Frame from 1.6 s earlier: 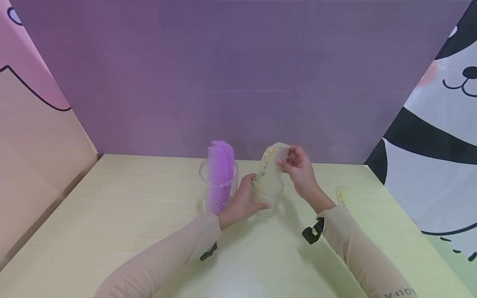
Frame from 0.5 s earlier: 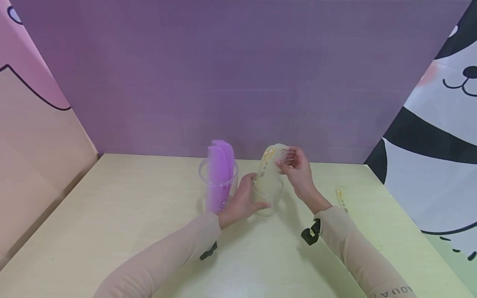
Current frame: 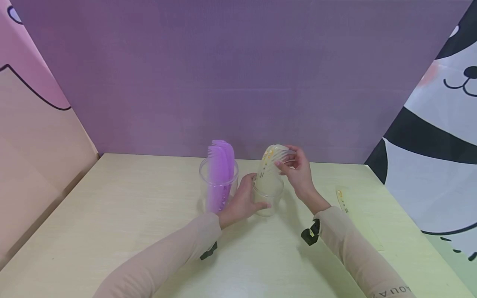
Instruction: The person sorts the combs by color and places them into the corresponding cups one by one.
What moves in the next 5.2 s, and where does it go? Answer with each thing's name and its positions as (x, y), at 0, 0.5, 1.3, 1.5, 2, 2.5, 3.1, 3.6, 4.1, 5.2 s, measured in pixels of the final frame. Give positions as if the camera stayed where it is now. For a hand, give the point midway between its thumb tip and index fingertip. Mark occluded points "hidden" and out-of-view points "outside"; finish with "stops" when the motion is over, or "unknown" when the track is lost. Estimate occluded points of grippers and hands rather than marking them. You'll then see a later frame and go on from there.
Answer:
right hand: (288, 154) (289, 155) (320, 161) (329, 166) (345, 179) (354, 191) (351, 195) (350, 194) (348, 193) (356, 177)

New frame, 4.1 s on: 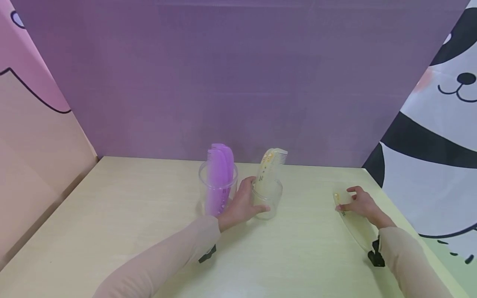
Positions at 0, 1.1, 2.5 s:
pale yellow comb: (351, 217) (350, 204) hidden
right hand: (346, 197) (354, 180) unknown

